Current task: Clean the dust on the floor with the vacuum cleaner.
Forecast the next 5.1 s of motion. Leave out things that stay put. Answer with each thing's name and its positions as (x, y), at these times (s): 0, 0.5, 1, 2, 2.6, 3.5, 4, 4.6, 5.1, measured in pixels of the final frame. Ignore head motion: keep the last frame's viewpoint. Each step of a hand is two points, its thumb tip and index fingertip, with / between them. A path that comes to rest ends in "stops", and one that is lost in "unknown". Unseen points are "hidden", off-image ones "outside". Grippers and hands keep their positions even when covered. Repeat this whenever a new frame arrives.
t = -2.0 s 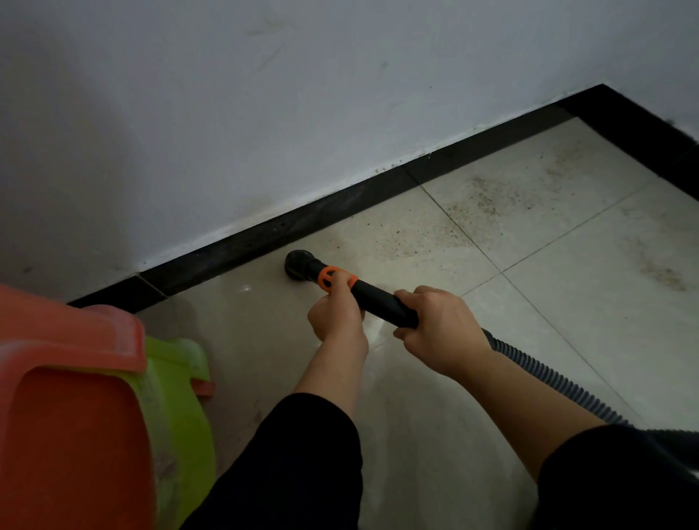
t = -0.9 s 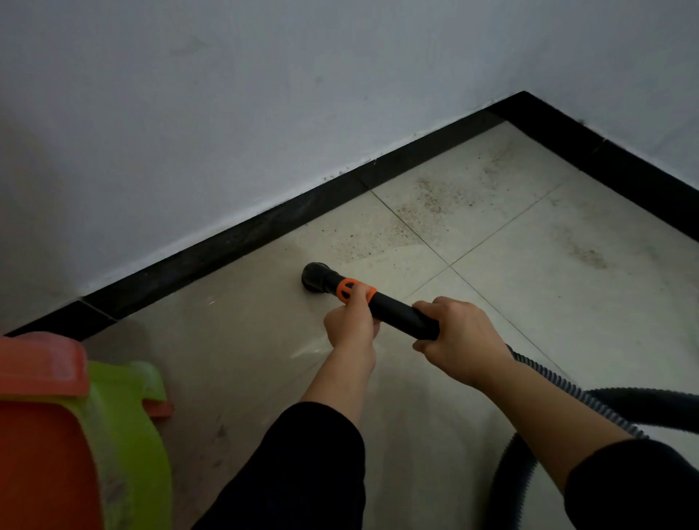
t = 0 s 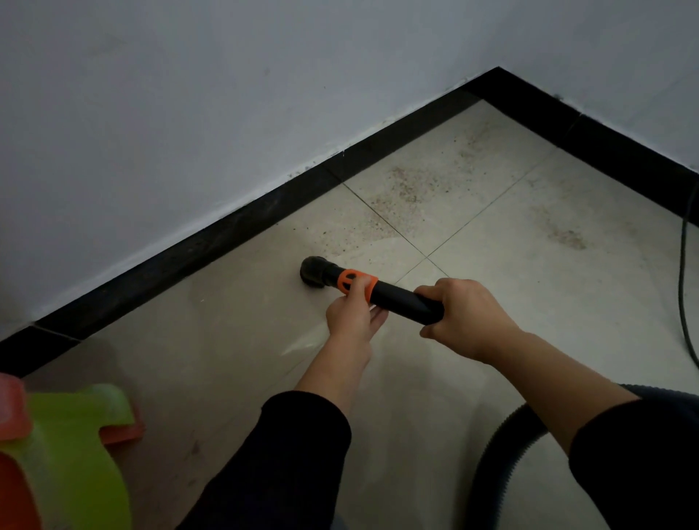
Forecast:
black and orange vacuum wand with hose: (389, 297) (430, 314) (491, 332) (457, 282) (414, 262) (396, 250) (425, 249) (376, 249) (327, 251)
left hand: (373, 279)/(371, 290) (415, 297)/(408, 305) (473, 309)/(468, 320) (444, 260)/(440, 273) (399, 246)/(393, 260) (378, 237)/(374, 247) (408, 232)/(405, 245) (360, 234)/(356, 248) (311, 237)/(311, 256)
right hand: (424, 323)/(414, 306) (467, 342)/(456, 321) (534, 366)/(519, 345) (492, 306)/(479, 290) (448, 279)/(436, 263) (435, 265)/(418, 252) (463, 269)/(446, 254) (408, 265)/(398, 249) (359, 262)/(345, 248)

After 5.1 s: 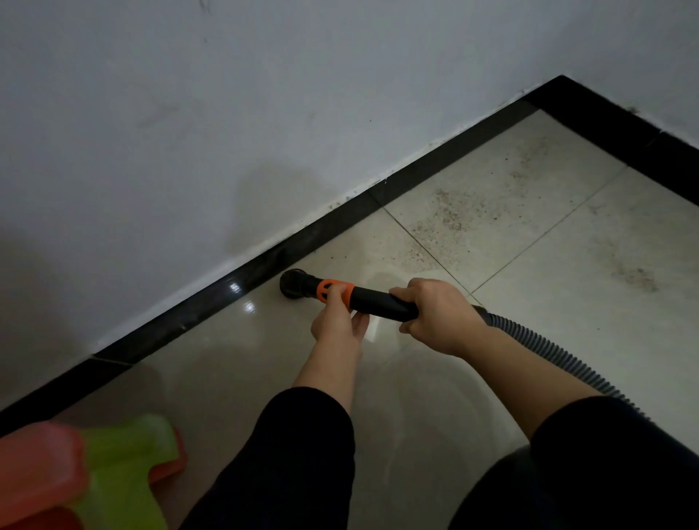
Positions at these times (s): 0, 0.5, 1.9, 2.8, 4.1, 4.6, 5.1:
black and orange vacuum wand with hose: (368, 301) (336, 314) (379, 289) (431, 296) (500, 306) (525, 309) (543, 310)
left hand: (352, 286)/(350, 301) (321, 297)/(314, 315) (363, 269)/(362, 287) (418, 271)/(412, 290) (484, 276)/(477, 294) (513, 279)/(498, 295) (530, 283)/(517, 297)
right hand: (401, 316)/(387, 298) (371, 326)/(354, 305) (412, 307)/(400, 289) (470, 317)/(456, 302) (541, 334)/(535, 324) (570, 339)/(564, 330) (592, 341)/(586, 333)

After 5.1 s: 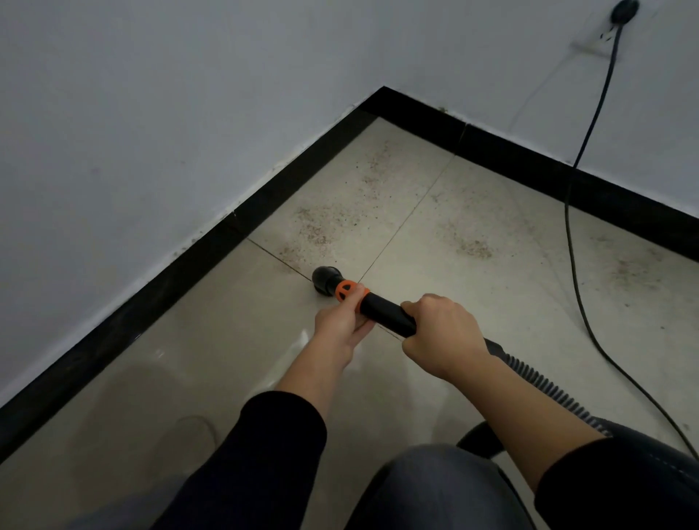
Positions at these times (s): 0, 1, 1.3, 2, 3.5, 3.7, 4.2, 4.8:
black and orange vacuum wand with hose: (378, 309) (362, 285) (344, 286) (284, 288) (331, 274) (338, 275) (369, 275) (375, 278)
left hand: (365, 286)/(364, 301) (350, 264)/(350, 279) (331, 265)/(330, 280) (269, 271)/(269, 283) (318, 254)/(318, 267) (324, 254)/(325, 268) (357, 252)/(360, 268) (367, 261)/(365, 271)
right hand: (413, 329)/(408, 323) (392, 307)/(386, 299) (374, 308)/(366, 298) (314, 305)/(305, 293) (362, 293)/(355, 283) (367, 294)/(360, 283) (395, 296)/(391, 288) (405, 301)/(401, 294)

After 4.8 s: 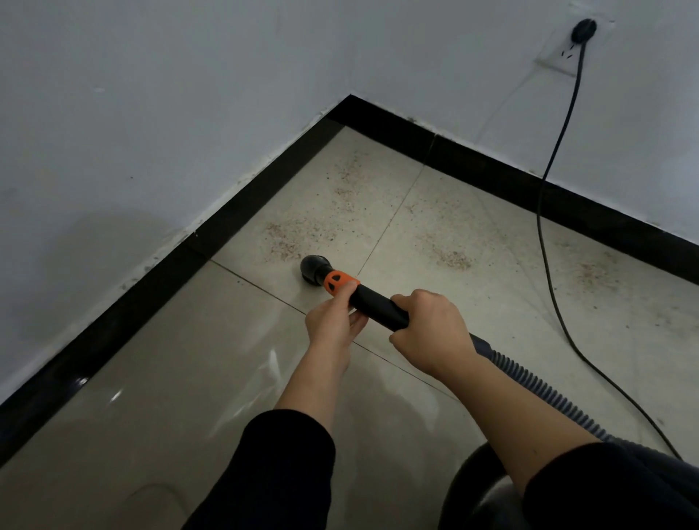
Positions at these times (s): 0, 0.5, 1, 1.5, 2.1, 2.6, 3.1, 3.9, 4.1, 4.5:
black and orange vacuum wand with hose: (369, 303) (291, 311) (273, 307) (285, 291) (320, 291) (369, 290) (412, 295) (468, 318) (479, 322) (430, 304)
left hand: (358, 284)/(356, 295) (277, 295)/(277, 304) (260, 291)/(262, 300) (270, 273)/(272, 281) (307, 273)/(308, 282) (361, 270)/(356, 283) (405, 277)/(398, 290) (462, 301)/(451, 313) (476, 305)/(464, 316) (426, 285)/(413, 295)
right hand: (405, 327)/(400, 320) (323, 329)/(316, 318) (306, 325)/(297, 309) (307, 313)/(303, 294) (341, 314)/(340, 298) (396, 315)/(391, 301) (438, 324)/(435, 312) (498, 342)/(503, 334) (512, 347)/(515, 341) (460, 332)/(457, 326)

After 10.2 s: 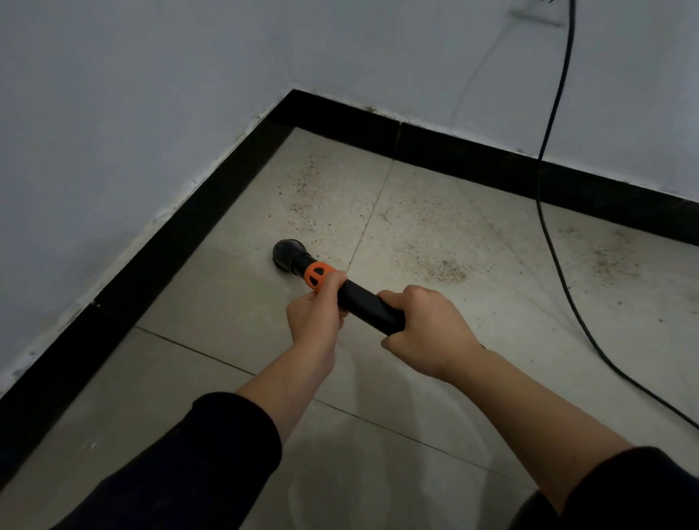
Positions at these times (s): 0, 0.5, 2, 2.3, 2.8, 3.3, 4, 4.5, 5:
black and orange vacuum wand with hose: (358, 301) (389, 302) (415, 280) (392, 272) (366, 268) (327, 273) (281, 281) (276, 271) (293, 259)
left hand: (344, 274)/(347, 291) (377, 275)/(377, 293) (409, 251)/(404, 270) (385, 244)/(383, 260) (357, 240)/(355, 257) (315, 245)/(314, 262) (267, 254)/(269, 270) (263, 248)/(264, 258) (284, 237)/(284, 248)
right hand: (390, 331)/(379, 315) (424, 336)/(413, 321) (436, 316)/(433, 302) (414, 306)/(408, 293) (387, 304)/(381, 287) (349, 308)/(343, 289) (314, 308)/(302, 294) (308, 294)/(300, 280) (319, 286)/(314, 269)

